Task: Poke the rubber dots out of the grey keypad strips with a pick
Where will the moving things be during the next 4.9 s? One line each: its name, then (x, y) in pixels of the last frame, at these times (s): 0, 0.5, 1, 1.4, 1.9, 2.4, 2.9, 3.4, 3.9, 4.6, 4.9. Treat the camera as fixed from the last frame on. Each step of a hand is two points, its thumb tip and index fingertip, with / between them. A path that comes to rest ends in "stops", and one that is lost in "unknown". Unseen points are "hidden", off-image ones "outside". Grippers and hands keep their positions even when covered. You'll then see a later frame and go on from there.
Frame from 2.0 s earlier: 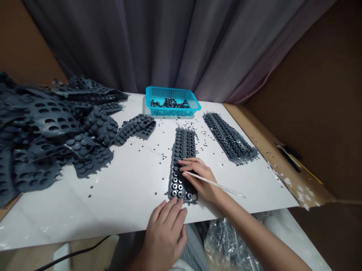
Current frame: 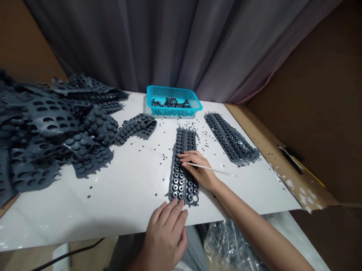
white-handled pick: (208, 169) (205, 176) (204, 159) (204, 160) (207, 158) (204, 158) (204, 166) (206, 150) (197, 163) (208, 152) (206, 157)
left hand: (184, 223)/(190, 213) (184, 223)/(189, 213) (184, 222)/(189, 212) (184, 222)/(189, 212) (184, 223)/(190, 212) (184, 222)/(189, 212) (184, 223)/(189, 212) (184, 222)/(189, 212) (183, 222)/(189, 212) (179, 181)/(183, 172) (175, 146)/(177, 142)
right hand: (184, 163)/(181, 162) (182, 162)/(179, 162) (183, 157)/(181, 156) (183, 157)/(179, 157) (188, 148)/(184, 147) (184, 155)/(181, 154) (184, 150)/(179, 151) (184, 149)/(181, 149) (183, 147)/(177, 146) (186, 147)/(183, 147) (185, 149)/(184, 148)

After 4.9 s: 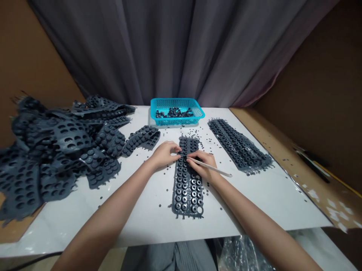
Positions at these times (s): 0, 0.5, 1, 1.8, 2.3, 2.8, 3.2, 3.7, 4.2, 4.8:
white-handled pick: (210, 166) (204, 172) (202, 178) (208, 161) (206, 159) (206, 161) (202, 167) (204, 153) (205, 154) (208, 150)
right hand: (188, 159)/(187, 158) (185, 162)/(185, 161) (184, 160)/(183, 162) (188, 155)/(188, 154) (186, 156)/(185, 156) (185, 156)/(184, 156) (187, 152)/(186, 155) (184, 151)/(185, 151) (185, 152)/(184, 152) (188, 143)/(187, 144)

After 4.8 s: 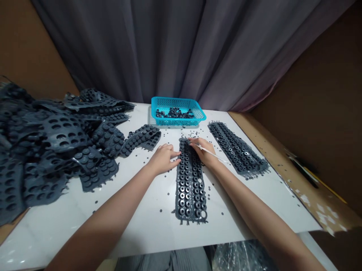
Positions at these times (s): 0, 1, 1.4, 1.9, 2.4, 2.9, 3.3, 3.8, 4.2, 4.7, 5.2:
white-handled pick: (210, 154) (203, 154) (202, 153) (207, 144) (199, 158) (205, 143) (200, 150) (202, 150) (201, 149) stops

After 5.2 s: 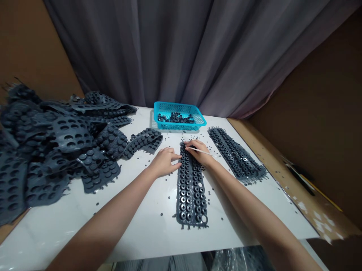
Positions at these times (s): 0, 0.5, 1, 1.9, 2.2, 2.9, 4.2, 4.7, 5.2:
white-handled pick: (201, 151) (201, 151) (209, 143) (216, 161) (219, 162) hidden hidden hidden (216, 168)
left hand: (181, 163)/(182, 157) (181, 163)/(182, 158) (180, 163)/(182, 158) (191, 143)/(187, 144) (191, 136)/(187, 136) (203, 149)/(196, 145) (197, 156)/(195, 149) (197, 154)/(196, 149) (196, 152)/(192, 145)
right hand: (186, 148)/(186, 148) (186, 148)/(186, 148) (195, 136)/(194, 137) (214, 145)/(209, 146) (212, 146)/(207, 141) (208, 150)/(203, 147) (203, 153)/(201, 156) (205, 152)/(203, 154) (217, 158)/(212, 162)

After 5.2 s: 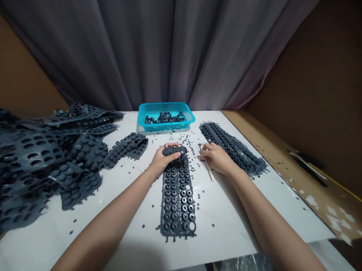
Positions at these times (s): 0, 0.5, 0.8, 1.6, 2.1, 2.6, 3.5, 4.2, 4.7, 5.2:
white-handled pick: (208, 167) (221, 148) (223, 152) (235, 198) (232, 197) (233, 208) (233, 210) (239, 205) (230, 202) (234, 199)
grey rubber keypad strip: (178, 189) (178, 188) (174, 176) (173, 167) stops
small dark rubber ring: hidden hidden hidden hidden hidden hidden hidden (176, 175) (179, 186) (181, 189)
left hand: (180, 153)/(178, 146) (180, 147)/(178, 143) (174, 139)/(175, 135) (190, 191)/(191, 188) (189, 190)/(191, 189) (189, 189)/(190, 191) (184, 181)/(184, 184) (178, 178)/(176, 172) (177, 186)/(178, 182) (178, 188)/(177, 190)
right hand: (208, 156)/(203, 161) (206, 148)/(207, 150) (205, 148)/(204, 146) (204, 192)/(207, 196) (204, 193)/(206, 196) (204, 194)/(208, 199) (204, 195)/(208, 200) (204, 192)/(206, 197) (198, 190)/(198, 186) (199, 187)/(201, 191)

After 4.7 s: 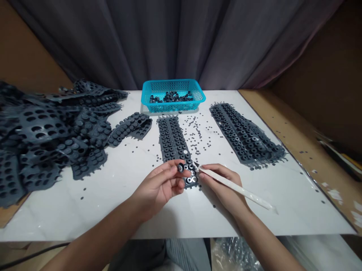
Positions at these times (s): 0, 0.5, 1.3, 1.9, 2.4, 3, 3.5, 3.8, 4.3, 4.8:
white-handled pick: (235, 187) (242, 185) (242, 186) (244, 187) (239, 181) (236, 177) (239, 182) (236, 164) (239, 173) (239, 179)
small dark rubber ring: (180, 167) (183, 170) (183, 175) (190, 182) hidden hidden hidden hidden hidden hidden
left hand: (178, 167)/(180, 163) (180, 169)/(179, 170) (178, 171)/(183, 168) (188, 185)/(195, 175) (175, 159)/(179, 160) (189, 166)/(192, 164) (191, 169)/(192, 165) (191, 168)/(190, 165) (190, 166)/(190, 165) (189, 165)/(190, 166)
right hand: (202, 173)/(202, 169) (203, 170)/(205, 174) (203, 171)/(205, 174) (204, 171)/(205, 169) (202, 168)/(202, 170) (202, 167)/(202, 170) stops

